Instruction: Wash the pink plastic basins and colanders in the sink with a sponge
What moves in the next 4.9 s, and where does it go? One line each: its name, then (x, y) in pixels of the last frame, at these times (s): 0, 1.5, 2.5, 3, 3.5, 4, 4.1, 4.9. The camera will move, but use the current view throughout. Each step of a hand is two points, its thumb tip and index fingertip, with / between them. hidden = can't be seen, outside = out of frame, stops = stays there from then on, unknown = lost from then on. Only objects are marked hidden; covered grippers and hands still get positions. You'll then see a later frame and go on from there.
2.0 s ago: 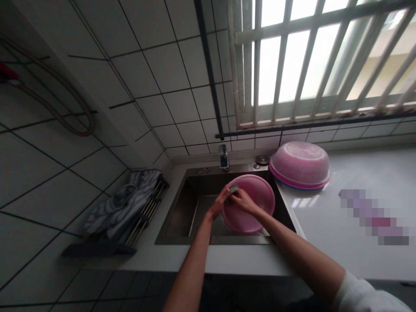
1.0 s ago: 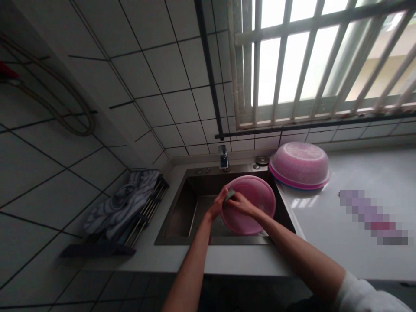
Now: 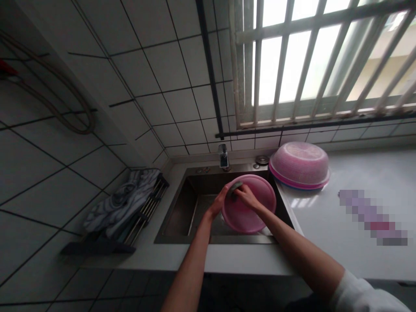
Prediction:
green sponge: (235, 188) (234, 188) (227, 198) (230, 196) (235, 189) (235, 188) (228, 198) (241, 185)
right hand: (232, 194)/(230, 195) (230, 194)/(229, 196) (228, 200)/(227, 202) (228, 198)/(226, 198) (231, 193)/(229, 194) (232, 193)/(230, 194) (228, 200)/(226, 200) (237, 187)/(236, 184)

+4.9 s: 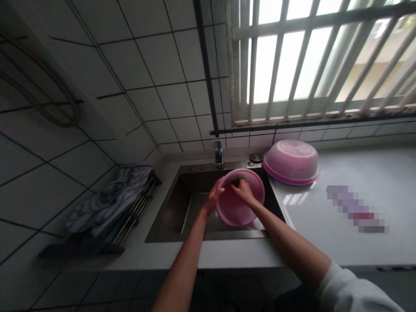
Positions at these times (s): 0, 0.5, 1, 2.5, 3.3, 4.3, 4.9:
pink plastic basin: (240, 198) (239, 196) (237, 195) (238, 199) (227, 209) (227, 210) (227, 206)
left hand: (223, 188)/(225, 178) (222, 186)/(224, 177) (220, 186)/(222, 177) (220, 187)/(224, 180) (224, 194)/(225, 187) (219, 188)/(222, 188) (214, 188)/(215, 186)
right hand: (230, 184)/(229, 182) (231, 186)/(229, 183) (236, 183)/(234, 177) (237, 188)/(235, 187) (231, 184)/(226, 179) (227, 189)/(221, 185) (232, 186)/(228, 180)

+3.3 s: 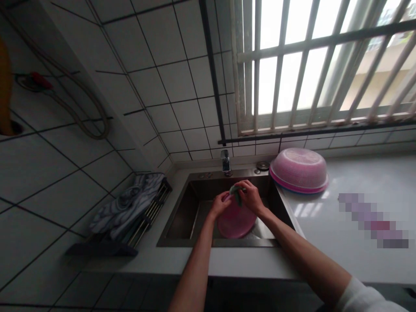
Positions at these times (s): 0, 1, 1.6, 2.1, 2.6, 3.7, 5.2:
green sponge: (237, 193) hidden (240, 187) (245, 188) (245, 187) (234, 187) (235, 188)
left hand: (233, 200)/(234, 193) (229, 194)/(231, 194) (223, 194)/(225, 192) (222, 194)/(224, 192) (222, 194)/(224, 192) (225, 194)/(227, 193) (228, 193)/(230, 190)

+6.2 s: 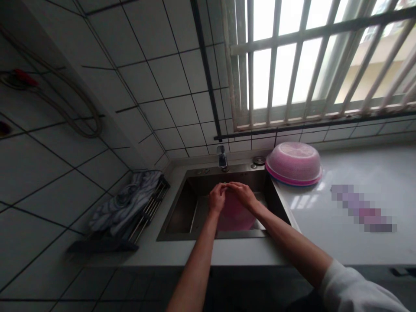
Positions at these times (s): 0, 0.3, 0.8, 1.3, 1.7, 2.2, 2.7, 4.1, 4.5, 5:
green sponge: (229, 186) (229, 186) (229, 185) (228, 185) (232, 184) (230, 184) (253, 172) (241, 183) stops
right hand: (234, 189)/(227, 186) (235, 188)/(229, 185) (235, 189)/(228, 185) (235, 189)/(228, 184) (236, 188)/(231, 184) (235, 187)/(230, 184) (249, 176)/(250, 175) (239, 186)/(237, 182) (238, 186)/(236, 182) (241, 184)/(239, 180)

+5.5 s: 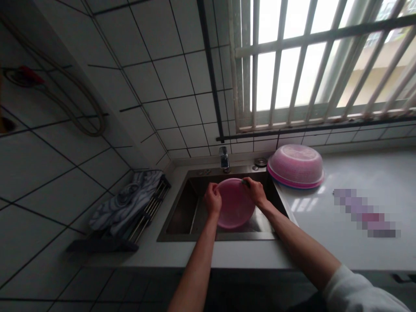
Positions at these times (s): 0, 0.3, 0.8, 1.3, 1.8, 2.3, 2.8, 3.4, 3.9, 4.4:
green sponge: (246, 182) (241, 184) (243, 182) (244, 184) (241, 186) (240, 185) (241, 185) hidden hidden (232, 185)
left hand: (217, 190)/(219, 186) (222, 190)/(225, 183) (219, 190)/(222, 186) (219, 190)/(222, 186) (223, 191)/(226, 188) (223, 191)/(224, 191) (220, 191)/(222, 190) (226, 192)/(228, 192) (226, 191)/(228, 191) (224, 190)/(225, 189)
right hand: (244, 184)/(242, 180) (241, 186)/(238, 182) (241, 186)/(238, 181) (242, 186)/(240, 181) (240, 188)/(237, 184) (239, 189)/(237, 185) (240, 187)/(237, 183) (236, 191)/(231, 188) (235, 191)/(230, 187) (237, 188)/(232, 184)

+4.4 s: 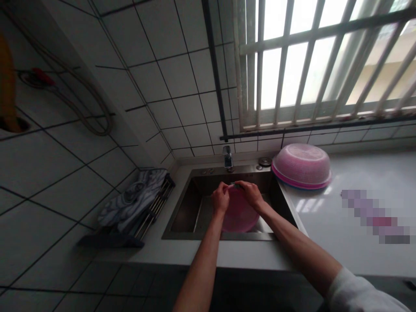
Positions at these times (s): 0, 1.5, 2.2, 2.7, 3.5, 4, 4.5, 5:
green sponge: (235, 185) (247, 181) (237, 186) (235, 186) (237, 186) (248, 182) (243, 185) (243, 183)
right hand: (240, 188)/(236, 184) (245, 185)/(242, 180) (241, 188)/(236, 185) (240, 189)/(235, 184) (242, 188)/(237, 184) (246, 184)/(244, 180) (242, 187)/(238, 183) (243, 186)/(239, 182)

